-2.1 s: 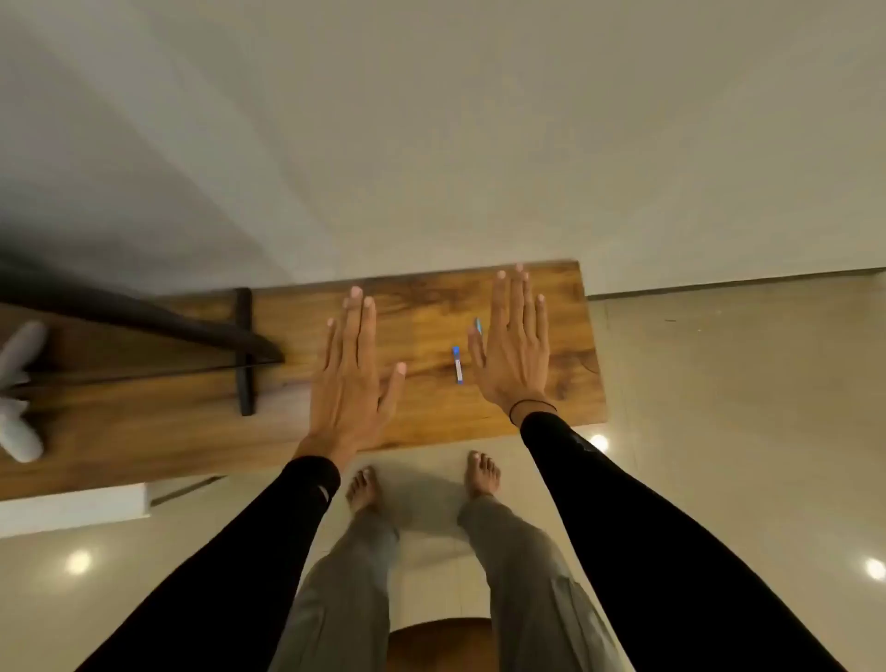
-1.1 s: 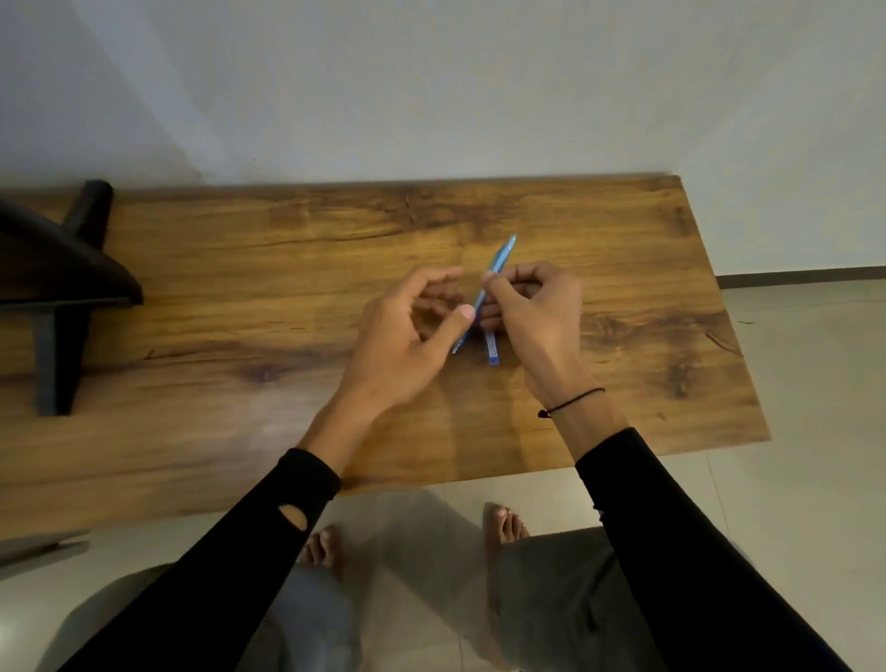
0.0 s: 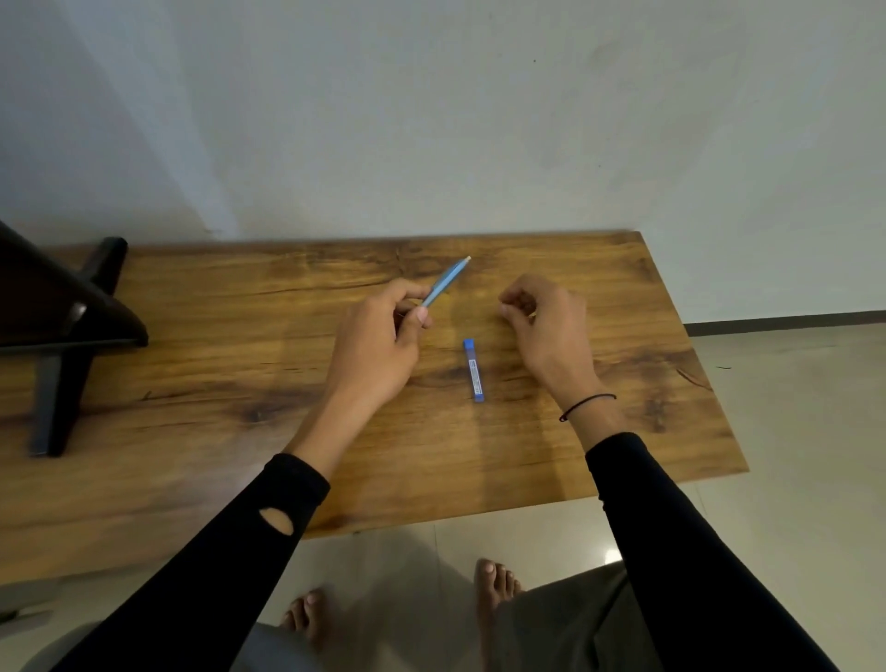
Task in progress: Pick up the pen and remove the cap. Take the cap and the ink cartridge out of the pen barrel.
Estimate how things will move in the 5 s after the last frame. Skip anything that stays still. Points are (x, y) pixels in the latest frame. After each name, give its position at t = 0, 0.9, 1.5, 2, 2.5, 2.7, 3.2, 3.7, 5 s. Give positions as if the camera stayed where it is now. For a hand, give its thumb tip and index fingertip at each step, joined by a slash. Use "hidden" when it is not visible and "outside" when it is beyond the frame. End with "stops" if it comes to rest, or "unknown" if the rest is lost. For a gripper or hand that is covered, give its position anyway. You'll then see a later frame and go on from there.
blue mechanical pencil: (426, 302) (447, 312) (441, 310) (426, 321) (420, 330) (427, 319) (439, 301) stops
translucent purple lead tube: (473, 373) (473, 373) (473, 373) (473, 373) (473, 373) (480, 377) (449, 327) (445, 325) (476, 305)
small blue tube cap: (469, 344) (469, 344) (469, 344) (469, 344) (467, 345) (466, 346) (469, 293) (464, 302) hidden
tiny white eraser plug: (468, 258) (499, 283) (527, 320) (528, 320) hidden hidden hidden hidden hidden
left hand: (421, 309)/(433, 287) (440, 318)/(456, 293) (435, 313)/(445, 295) (424, 317)/(426, 305) (424, 320)/(416, 304) (421, 303)/(411, 302) (449, 307)/(456, 307) (461, 317)/(467, 316) (501, 315)/(512, 290)
right hand: (506, 309)/(501, 305) (502, 279)/(498, 283) (533, 306)/(539, 312) (537, 284)/(542, 290) (463, 332)/(492, 335) (461, 352)/(490, 350) (465, 302)/(467, 313) (474, 296)/(469, 307) (587, 233)/(491, 217)

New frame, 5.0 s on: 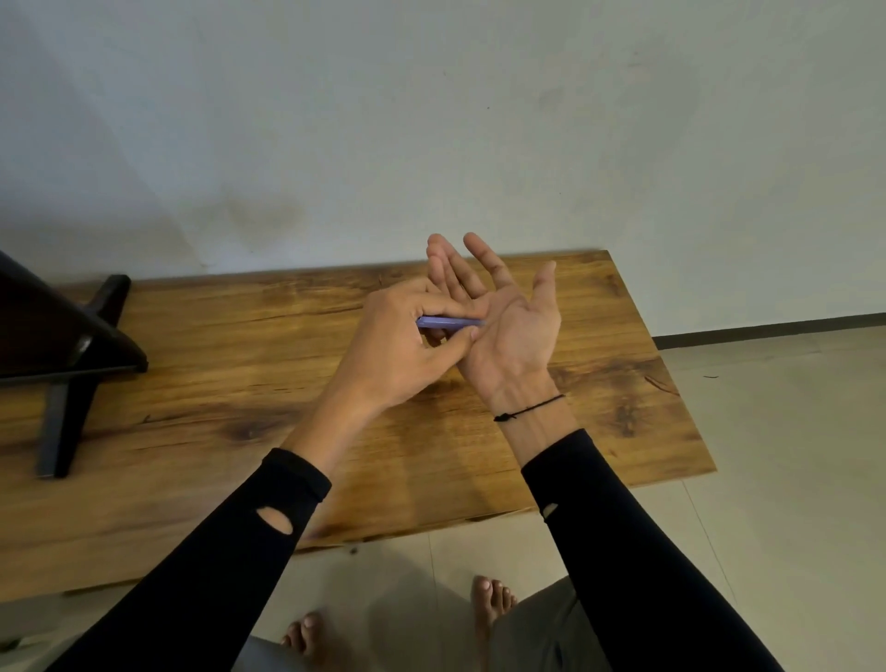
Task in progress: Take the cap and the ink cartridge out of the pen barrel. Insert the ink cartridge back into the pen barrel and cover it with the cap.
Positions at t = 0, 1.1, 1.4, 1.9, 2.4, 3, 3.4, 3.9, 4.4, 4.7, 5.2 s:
blue mechanical pencil: (409, 321) (409, 321) (409, 321) (409, 321) (409, 321) (409, 321) (409, 321) (397, 323) (403, 296) stops
translucent purple lead tube: (447, 323) (430, 357) (431, 376) (423, 367) stops
thin pencil lead: hidden (491, 321) (491, 323) (488, 321) (478, 323) (424, 289) (431, 283) (439, 277) (448, 270) (451, 267) hidden
left hand: (471, 332)/(480, 309) (450, 358)/(453, 348) (447, 378)/(452, 373) (461, 317)/(459, 303) (465, 326)/(467, 324) (423, 287)/(423, 289) (405, 310)/(404, 309) (394, 320)/(389, 321) (406, 303)/(407, 296) stops
right hand: (546, 255)/(462, 244) (573, 253)/(487, 241) (574, 252)/(489, 240) (572, 252)/(486, 240) (565, 253)/(483, 242) (429, 289)/(431, 290) (451, 284)/(456, 285) (460, 280)/(465, 283) (461, 272)/(463, 272) (463, 270)/(464, 268) (455, 277)/(457, 274)

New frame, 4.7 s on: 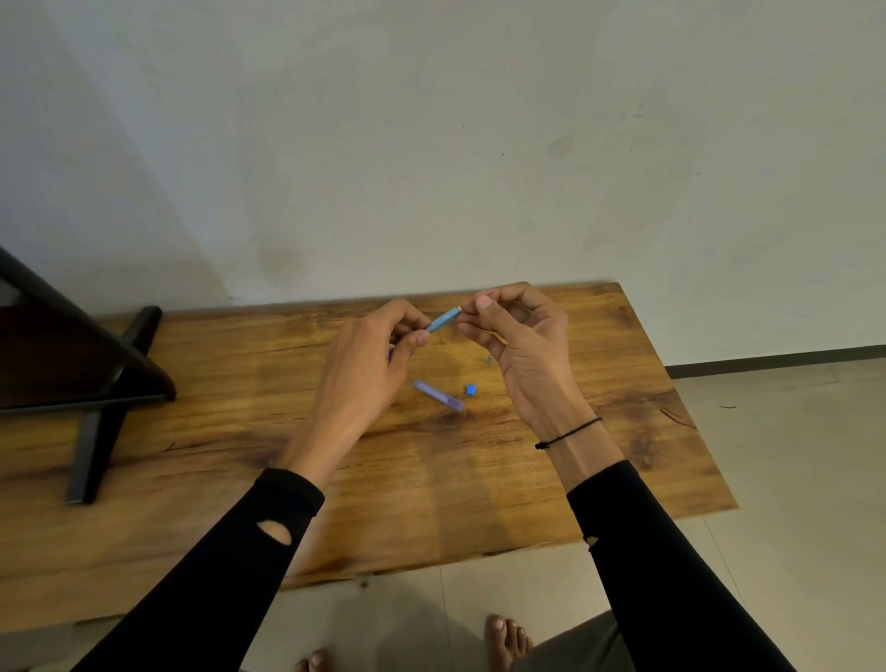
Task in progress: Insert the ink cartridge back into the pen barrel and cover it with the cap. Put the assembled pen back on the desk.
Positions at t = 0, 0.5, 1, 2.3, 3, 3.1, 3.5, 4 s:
blue mechanical pencil: (429, 328) (429, 331) (424, 322) (430, 344) (430, 350) (430, 345) (422, 340) (422, 335)
tiny translucent pencil end cap: (489, 359) (489, 359) (489, 359) (489, 359) (489, 359) (489, 359) (489, 359) (488, 315)
tiny white eraser plug: hidden hidden (515, 367) (477, 325) (481, 332) (481, 324) (474, 316) (475, 313)
left hand: (427, 332)/(428, 325) (430, 334)/(431, 324) (428, 326)/(429, 320) (436, 342)/(438, 337) (439, 339)/(439, 339) (438, 336)/(438, 334) (433, 333)/(433, 329) (432, 330)/(433, 322)
right hand: (480, 305)/(481, 303) (473, 311)/(474, 308) (494, 318)/(492, 296) (486, 329)/(486, 322) (487, 332)/(486, 328) (480, 332)/(482, 315) (504, 373)/(489, 347) (494, 314)/(495, 313)

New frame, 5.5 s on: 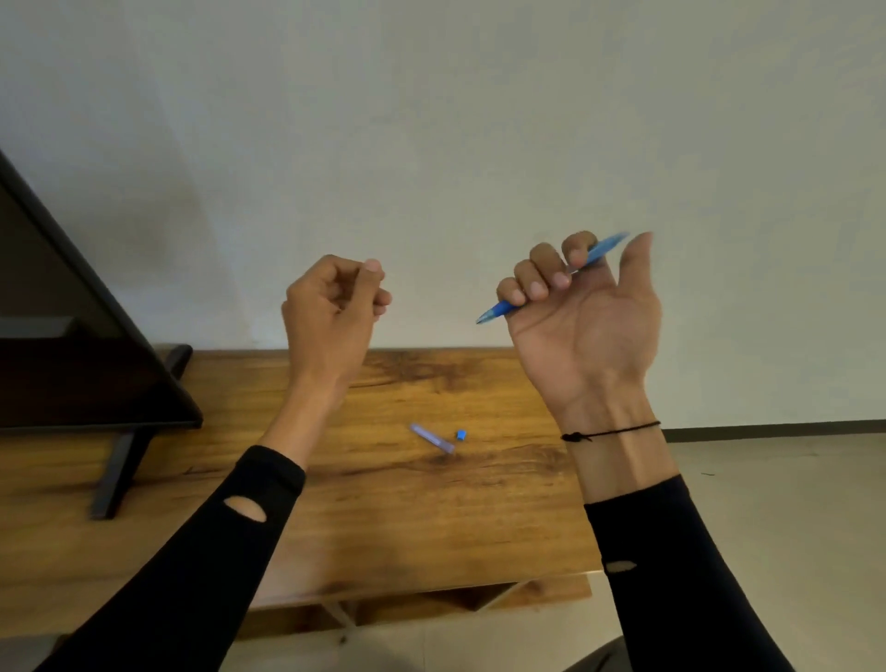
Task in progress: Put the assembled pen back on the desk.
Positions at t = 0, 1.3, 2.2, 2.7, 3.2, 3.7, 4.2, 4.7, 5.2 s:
blue mechanical pencil: (554, 277) (608, 263) (600, 264) (590, 264) (517, 317) (479, 330) (499, 419) (499, 434) (499, 451)
small blue tube cap: (460, 435) (460, 435) (460, 435) (460, 435) (460, 435) (460, 435) (460, 435) (455, 419) (450, 402)
tiny translucent pencil end cap: (622, 236) (700, 213) (687, 213) (670, 203) (543, 252) (478, 276) (490, 386) hidden hidden
left hand: (366, 260)/(374, 278) (378, 250)/(384, 264) (383, 257)/(387, 271) (407, 271)/(404, 278) (500, 356)/(499, 364) (477, 372)/(468, 378) (435, 431)/(443, 414) (437, 434)/(435, 427) (426, 415)/(425, 422)
right hand: (626, 233)/(575, 266) (690, 199)/(659, 271) (681, 200)/(650, 271) (668, 192)/(624, 240) (548, 249)/(516, 264) (480, 329)/(481, 333) (511, 418)/(514, 418) (465, 429)/(463, 419) (455, 406)/(457, 399)

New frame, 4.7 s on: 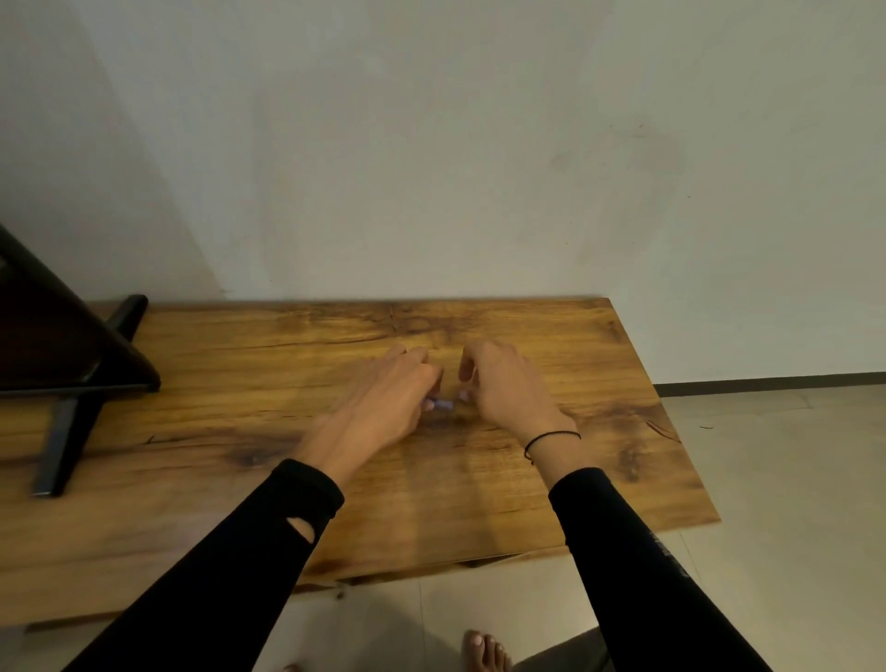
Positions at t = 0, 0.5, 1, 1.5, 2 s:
blue mechanical pencil: (510, 395) (511, 414) (511, 414) hidden hidden
translucent purple lead tube: (435, 403) (430, 381) (432, 377) (438, 371) (453, 394)
small blue tube cap: (460, 376) (452, 359) (453, 360) (440, 342) (451, 368)
left hand: (437, 394)/(435, 387) (425, 373)/(425, 382) (433, 366)/(435, 377) (439, 352)/(437, 364) (405, 374)/(409, 360)
right hand: (469, 389)/(466, 377) (458, 363)/(461, 356) (456, 364)/(460, 358) (421, 404)/(431, 334) (443, 428)/(440, 347)

